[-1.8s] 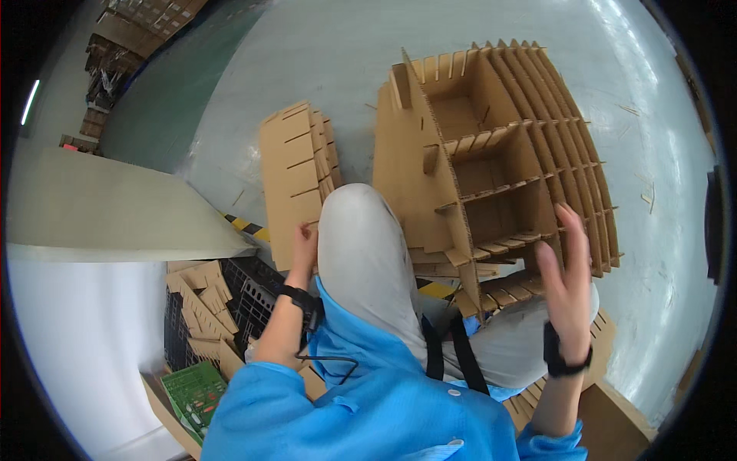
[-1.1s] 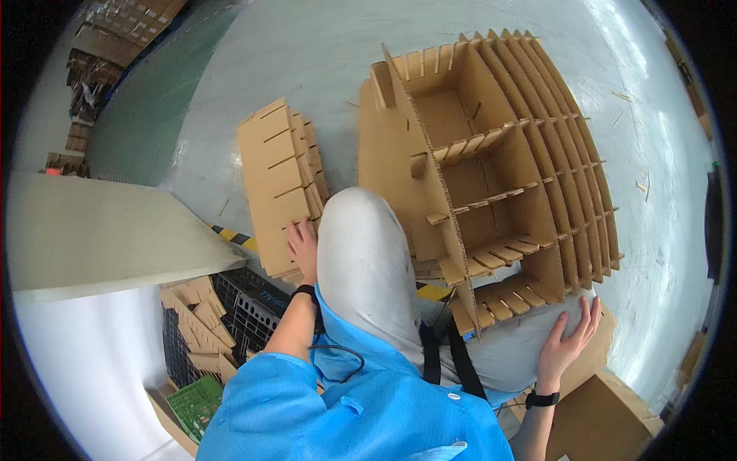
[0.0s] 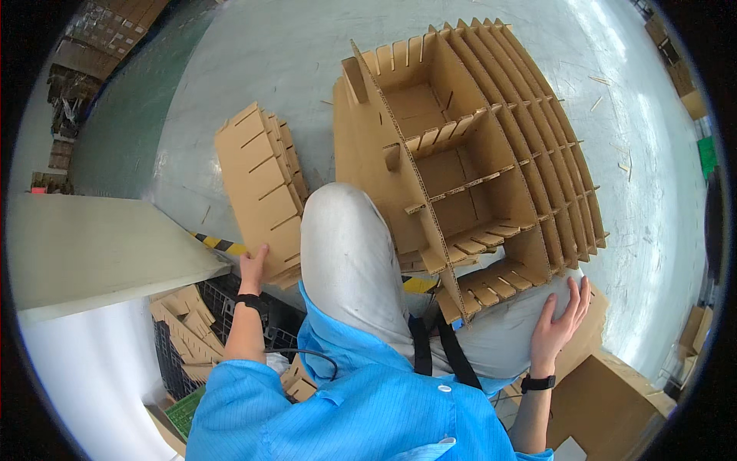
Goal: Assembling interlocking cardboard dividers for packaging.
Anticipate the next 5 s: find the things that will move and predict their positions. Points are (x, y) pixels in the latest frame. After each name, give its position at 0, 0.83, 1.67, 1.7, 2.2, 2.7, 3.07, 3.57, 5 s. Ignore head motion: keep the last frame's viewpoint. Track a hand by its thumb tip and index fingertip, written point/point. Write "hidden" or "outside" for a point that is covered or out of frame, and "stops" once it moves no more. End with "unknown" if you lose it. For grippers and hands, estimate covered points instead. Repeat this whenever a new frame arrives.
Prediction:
stack of slotted cardboard sheets: (258, 190) (262, 183) (230, 192) (228, 195) (254, 217) (259, 222) (266, 215) (271, 215) (231, 220)
left hand: (264, 245)/(251, 249) (265, 232)/(260, 233) (228, 242)/(217, 233) (226, 247)/(213, 237) (251, 228)/(244, 221) (253, 227)/(246, 218) (254, 226)/(247, 217) (257, 224)/(249, 217) (218, 235)/(209, 228)

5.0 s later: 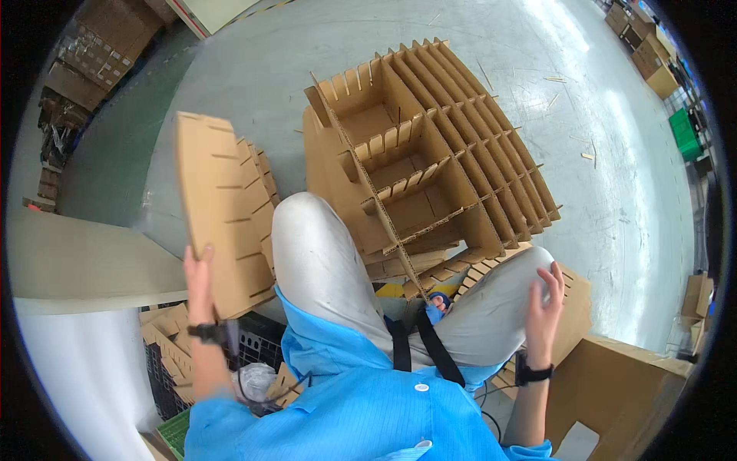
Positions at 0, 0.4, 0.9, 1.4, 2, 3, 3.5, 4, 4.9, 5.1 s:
stack of slotted cardboard sheets: (219, 213) (220, 215) (428, 237) (324, 238) (321, 261) (311, 249) (307, 243) stops
slotted cardboard divider sheet: hidden hidden hidden (329, 238) (327, 259) (277, 203) (509, 134) (473, 144) (456, 149) (454, 145)
left hand: (207, 247)/(199, 243) (198, 273)/(216, 251) (364, 287)/(386, 269) (251, 268)/(286, 253) (269, 282)/(295, 273) unknown
right hand: (540, 283)/(549, 267) (515, 123)/(464, 101) (480, 22)/(420, 28) (376, 283)/(397, 234) (378, 264)/(363, 257) (372, 282)/(366, 259) (532, 97)/(520, 91) (483, 106)/(486, 103) (465, 108)/(478, 107) (462, 105)/(475, 104)

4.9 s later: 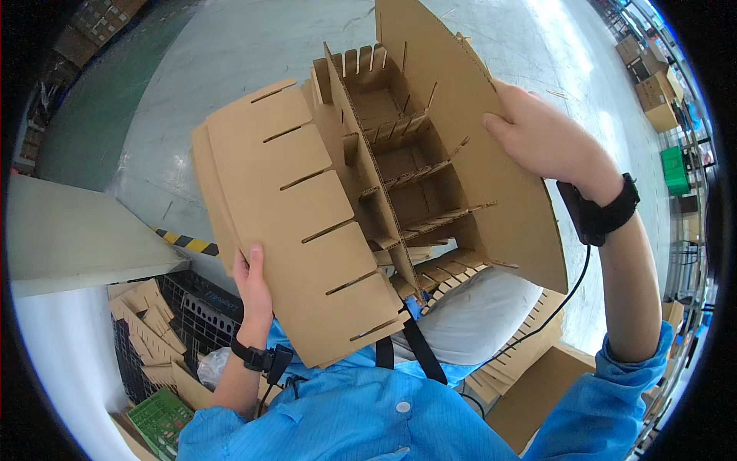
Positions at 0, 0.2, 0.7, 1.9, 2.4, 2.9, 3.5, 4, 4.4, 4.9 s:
slotted cardboard divider sheet: (472, 150) (469, 146) (470, 149) (447, 148) (442, 145) (440, 146) (427, 121) (426, 128) (438, 156) (433, 150)
right hand: (490, 111)/(500, 112) (486, 107)/(496, 108) (486, 106)/(495, 108) (464, 147)/(472, 138) (457, 147)/(468, 143) (433, 96)/(439, 93) (425, 100)/(429, 96) (426, 154)/(446, 108) (414, 159)/(442, 113) (393, 118)/(415, 89)

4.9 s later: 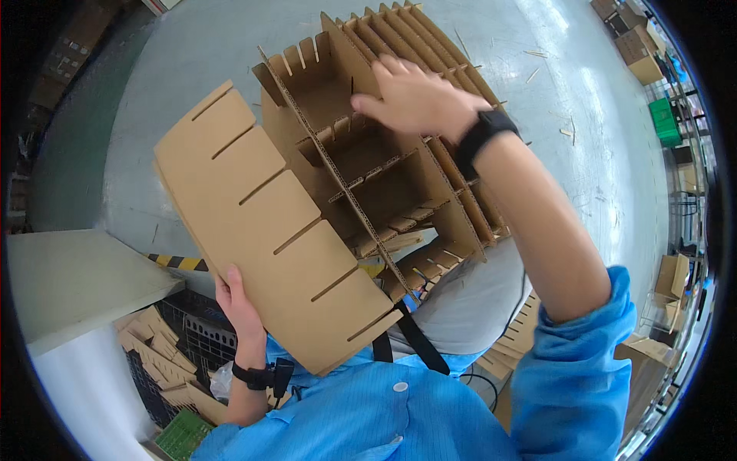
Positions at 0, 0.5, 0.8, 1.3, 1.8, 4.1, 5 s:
stack of slotted cardboard sheets: (267, 228) (271, 214) (272, 224) (225, 216) (211, 263) (221, 209) (262, 259)
slotted cardboard divider sheet: (403, 133) (385, 111) (415, 128) stops
left hand: (228, 268)/(232, 254) (226, 266)/(232, 252) (229, 263)/(232, 246) (180, 241)/(196, 229) (169, 287)/(181, 269) (256, 304)/(244, 283) (278, 288)/(229, 228)
right hand: (357, 103)/(380, 67) (317, 68)/(345, 27) (333, 85)/(358, 43) (345, 97)/(365, 51) (424, 170)/(422, 129) (300, 320)/(312, 238) (352, 231)/(343, 221)

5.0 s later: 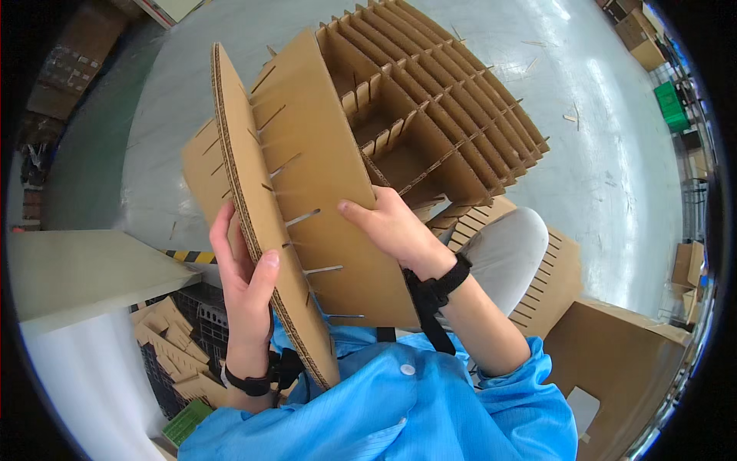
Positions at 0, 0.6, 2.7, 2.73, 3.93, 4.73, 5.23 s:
stack of slotted cardboard sheets: (256, 219) (238, 230) (208, 166) stops
slotted cardboard divider sheet: (328, 190) (470, 117) (390, 110) stops
slotted cardboard divider sheet: hidden hidden hidden hidden (231, 205) (225, 202) (216, 195)
left hand: (272, 252)/(233, 203) (227, 264)/(212, 230) (225, 16)/outside (227, 7)/outside (225, 242)/(220, 251) (257, 255)/(268, 249) (235, 250)/(248, 248)
right hand: (344, 206)/(339, 200) (477, 102)/(477, 101) (414, 160)/(428, 110) (414, 161)/(428, 110) (437, 195)/(445, 152) (433, 330)/(446, 299) (418, 306)/(426, 274)

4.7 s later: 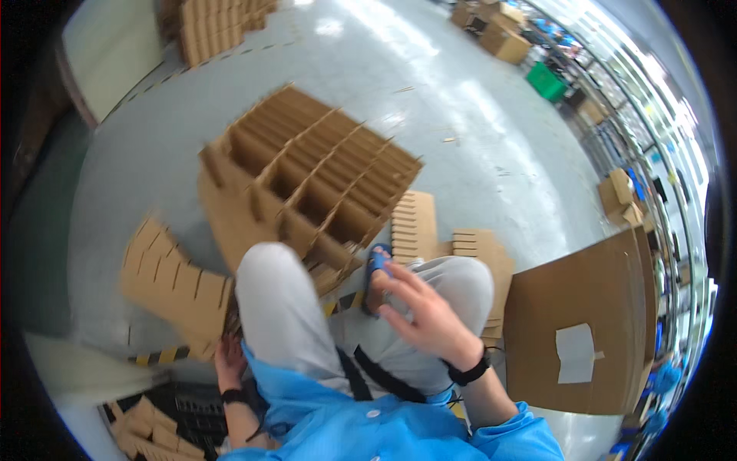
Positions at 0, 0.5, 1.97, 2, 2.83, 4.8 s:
slotted cardboard divider sheet: (175, 294) (164, 292) (122, 330) (122, 329) (345, 135) (244, 198)
left hand: (217, 338)/(225, 332) (193, 343)/(206, 340) (164, 395)/(177, 407) (162, 399)/(176, 409) (266, 159)/(263, 154) (178, 132)/(181, 130)
right hand: (384, 311)/(382, 282) (365, 302)/(361, 278) (307, 289)/(289, 268) (296, 292)/(278, 268) (368, 108)/(363, 107) (301, 228)/(304, 224)

